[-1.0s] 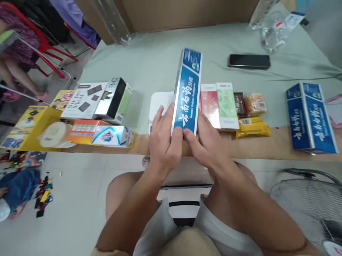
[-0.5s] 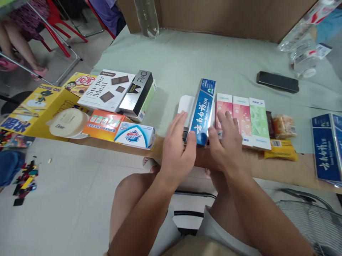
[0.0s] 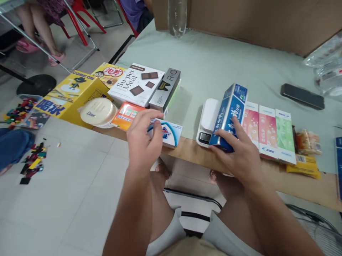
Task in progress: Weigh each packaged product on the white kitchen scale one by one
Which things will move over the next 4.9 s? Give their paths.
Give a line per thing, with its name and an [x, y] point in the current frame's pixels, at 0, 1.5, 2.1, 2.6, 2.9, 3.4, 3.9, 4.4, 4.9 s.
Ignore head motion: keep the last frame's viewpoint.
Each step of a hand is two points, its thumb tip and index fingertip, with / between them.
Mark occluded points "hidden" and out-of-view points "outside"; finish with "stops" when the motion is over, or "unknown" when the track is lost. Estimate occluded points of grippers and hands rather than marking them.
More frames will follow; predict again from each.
blue toothpaste box: [230, 117] [182, 98] stops
blue toothpaste box: [339, 167] [339, 167] [339, 167] outside [336, 149] outside [222, 110] [226, 113] [219, 109]
left hand: [156, 121]/[165, 118] [161, 128]/[157, 119] [269, 158]/[289, 151] outside outside outside [231, 130]/[233, 114] [239, 147]/[230, 118] [140, 130]/[123, 99]
right hand: [212, 143]/[214, 134] [178, 115]/[174, 106] [299, 141]/[295, 133] outside outside outside [232, 140]/[224, 128] [216, 149]/[216, 128] [205, 135]/[202, 125]

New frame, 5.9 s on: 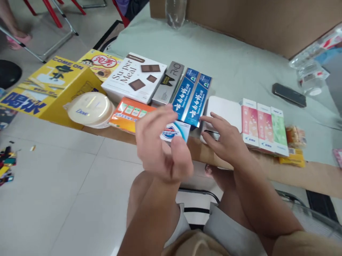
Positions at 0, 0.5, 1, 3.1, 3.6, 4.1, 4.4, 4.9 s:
small orange snack packet: [296, 137] [296, 137] [300, 127] [192, 143] stops
yellow snack packet: [292, 158] [292, 158] [292, 158] [292, 158] [292, 158] [296, 152] [313, 158] [262, 117]
left hand: [181, 139]/[189, 118] [315, 165]/[320, 164] [341, 138]/[328, 135] [286, 214]/[249, 198] [312, 183]/[282, 191] [321, 186]/[292, 159] outside/[309, 167] [285, 151]/[267, 131]
right hand: [205, 133]/[198, 120] [310, 133]/[302, 126] [305, 134]/[299, 128] [194, 154]/[193, 148] [270, 161]/[266, 153] [298, 162]/[299, 144] [313, 165]/[311, 147] [257, 129]/[264, 109]

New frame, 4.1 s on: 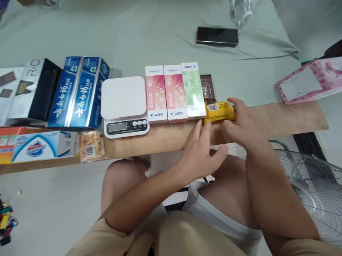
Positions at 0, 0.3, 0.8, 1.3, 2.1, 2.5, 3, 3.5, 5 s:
yellow snack packet: [220, 112] [226, 116] [131, 97] [125, 103] [109, 120] [84, 151] [88, 150] [85, 147] [85, 147]
dark brown snack packet: [207, 87] [207, 87] [207, 87] [207, 87] [207, 87] [207, 87] [207, 87] [207, 87] [129, 96]
left hand: [228, 147]/[213, 123] [236, 157]/[222, 127] [113, 141]/[123, 116] [70, 158]/[79, 164] outside outside outside outside/[57, 173] [92, 133]/[82, 108]
right hand: [226, 122]/[227, 100] [231, 122]/[231, 101] [140, 111]/[125, 85] [115, 118]/[113, 99] [109, 131]/[91, 120] [95, 163]/[67, 164] [94, 169]/[75, 160] [134, 137]/[123, 119] [124, 113]/[123, 93]

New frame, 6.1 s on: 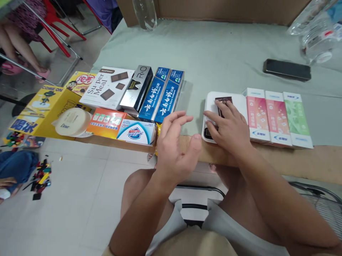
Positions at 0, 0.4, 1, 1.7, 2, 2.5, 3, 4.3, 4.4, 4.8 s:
dark brown snack packet: [224, 106] [201, 105] [183, 109] stops
slim pink and white box: [258, 114] [258, 114] [258, 114] [258, 114] [258, 114] [282, 99] [235, 101] [156, 91] [152, 93] [149, 88]
left hand: [197, 133]/[194, 120] [187, 130]/[186, 119] [182, 134]/[185, 122] [242, 130]/[224, 109] [276, 145]/[267, 124] [301, 153]/[295, 121] [238, 130]/[226, 117] [97, 126]/[102, 106] [95, 127]/[105, 110] [145, 147]/[159, 126]
right hand: [207, 121]/[203, 112] [199, 117]/[190, 108] [183, 116]/[179, 105] [251, 138]/[250, 121] [270, 133]/[254, 121] [291, 127]/[281, 114] [234, 131]/[231, 116] [155, 113]/[154, 102] [153, 113]/[152, 102] [203, 103]/[197, 98]

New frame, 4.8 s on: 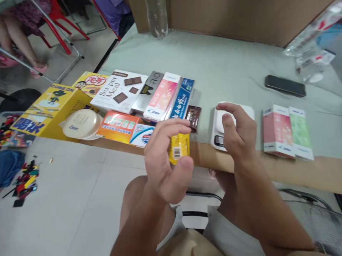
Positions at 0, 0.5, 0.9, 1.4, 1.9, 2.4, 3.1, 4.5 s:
slim pink and white box: [278, 130] [283, 124] [273, 124] [288, 118] [245, 112] [252, 89] [184, 97] [177, 97]
slim green and white box: [301, 133] [301, 133] [301, 133] [301, 133] [301, 133] [301, 133] [301, 133] [302, 125]
left hand: [193, 155]/[195, 135] [308, 150]/[302, 140] [286, 142]/[276, 127] [283, 137]/[290, 122] [245, 129]/[244, 114] [242, 127]/[247, 112] [172, 111]/[168, 98] [323, 161]/[296, 139]
right hand: [224, 112]/[214, 107] [294, 140]/[287, 127] [296, 151]/[280, 132] [297, 147]/[280, 127] [256, 135]/[242, 121] [249, 129]/[243, 107] [182, 122]/[178, 109] [289, 140]/[296, 127]

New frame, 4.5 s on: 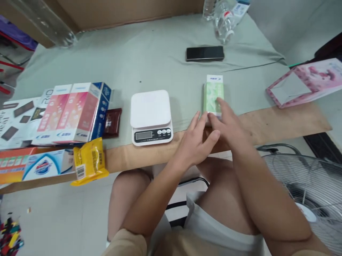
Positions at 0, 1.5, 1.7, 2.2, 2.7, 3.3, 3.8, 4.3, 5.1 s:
slim green and white box: [214, 96] [176, 103] [172, 102] [131, 108] [124, 112] stops
large pink floral box: [306, 82] [306, 82] [306, 82] [306, 82] [306, 82] [330, 74] [318, 60] [177, 91] [156, 91]
white kitchen scale: [152, 117] [179, 117] stops
left hand: [220, 130]/[209, 113] [167, 128]/[162, 116] [168, 130]/[166, 112] [112, 137]/[124, 120] [87, 163]/[105, 141] outside/[307, 78] [332, 95]/[280, 66] [163, 115]/[156, 94] [142, 122]/[137, 99]
right hand: [208, 115]/[214, 99] [179, 113]/[190, 96] [171, 118]/[178, 99] [123, 138]/[126, 120] [122, 134]/[120, 119] outside [331, 89]/[331, 61] [205, 103]/[205, 77] [195, 97]/[188, 95]

